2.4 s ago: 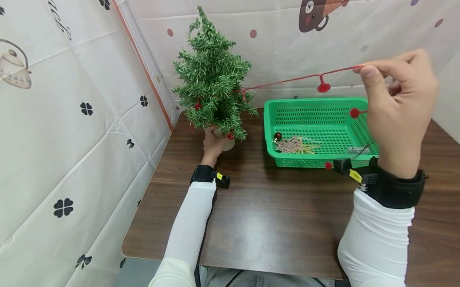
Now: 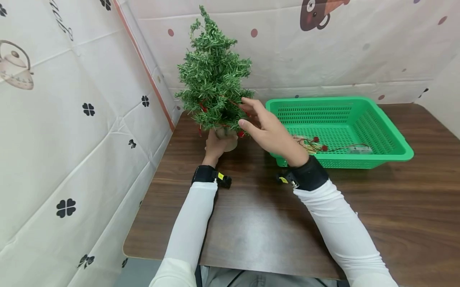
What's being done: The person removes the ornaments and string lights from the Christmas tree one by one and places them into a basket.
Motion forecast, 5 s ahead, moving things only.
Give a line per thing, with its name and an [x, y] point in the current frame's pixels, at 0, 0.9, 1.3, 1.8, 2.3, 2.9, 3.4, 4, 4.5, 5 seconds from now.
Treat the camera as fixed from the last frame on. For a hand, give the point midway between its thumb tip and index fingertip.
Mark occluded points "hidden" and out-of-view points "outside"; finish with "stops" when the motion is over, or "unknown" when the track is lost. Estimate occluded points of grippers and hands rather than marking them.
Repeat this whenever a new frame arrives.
red string lights: [242, 120] [248, 112] [242, 121] [253, 115] [264, 112] [274, 111] [284, 108] [303, 95] [325, 84] [349, 72]
left hand: [229, 129] [228, 128] [226, 140] [228, 132] [228, 129] stops
right hand: [243, 109] [253, 114] [250, 122] [261, 118] [275, 114] [286, 111] [300, 108] [319, 95] [348, 82] [379, 73]

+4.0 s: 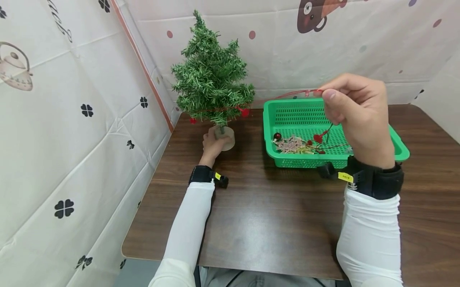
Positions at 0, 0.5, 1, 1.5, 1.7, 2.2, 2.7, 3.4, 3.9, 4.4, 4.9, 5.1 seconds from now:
red string lights: [310, 92] [332, 80] [353, 69] [337, 91] [334, 105] [311, 143] [306, 142] [312, 143] [235, 123] [238, 129] [243, 130] [248, 126]
right hand: [325, 91] [352, 78] [381, 69] [367, 87] [357, 103] [329, 137] [313, 138] [246, 124] [236, 126] [241, 131] [250, 132] [256, 127]

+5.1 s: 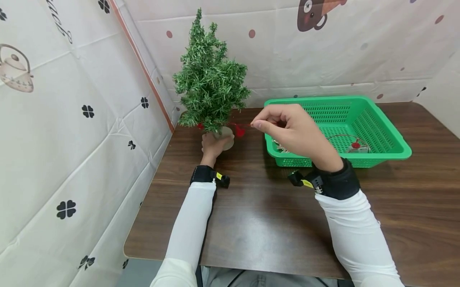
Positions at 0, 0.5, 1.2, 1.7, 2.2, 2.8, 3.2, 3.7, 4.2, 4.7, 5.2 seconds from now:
red string lights: [248, 126] [251, 112] [261, 114] [250, 166] [255, 165] [298, 104] [290, 117] [279, 145] [304, 150] [218, 140] [223, 127]
right hand: [256, 127] [260, 112] [273, 115] [264, 170] [273, 168] [313, 103] [305, 115] [290, 145] [227, 130] [220, 143] [227, 127]

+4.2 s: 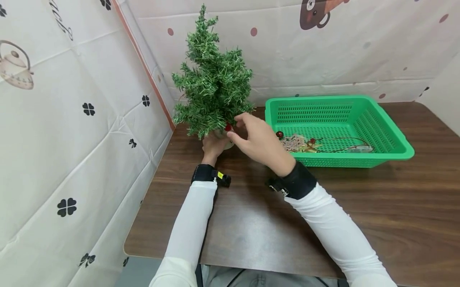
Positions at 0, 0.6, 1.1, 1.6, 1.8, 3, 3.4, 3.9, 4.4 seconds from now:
red string lights: [313, 142] [227, 138] [233, 124] [250, 111] [254, 111] [304, 92] [326, 77] [350, 99] [339, 108]
right hand: [234, 127] [229, 141] [237, 124] [255, 111] [259, 112] [315, 89] [342, 72] [367, 61] [376, 55]

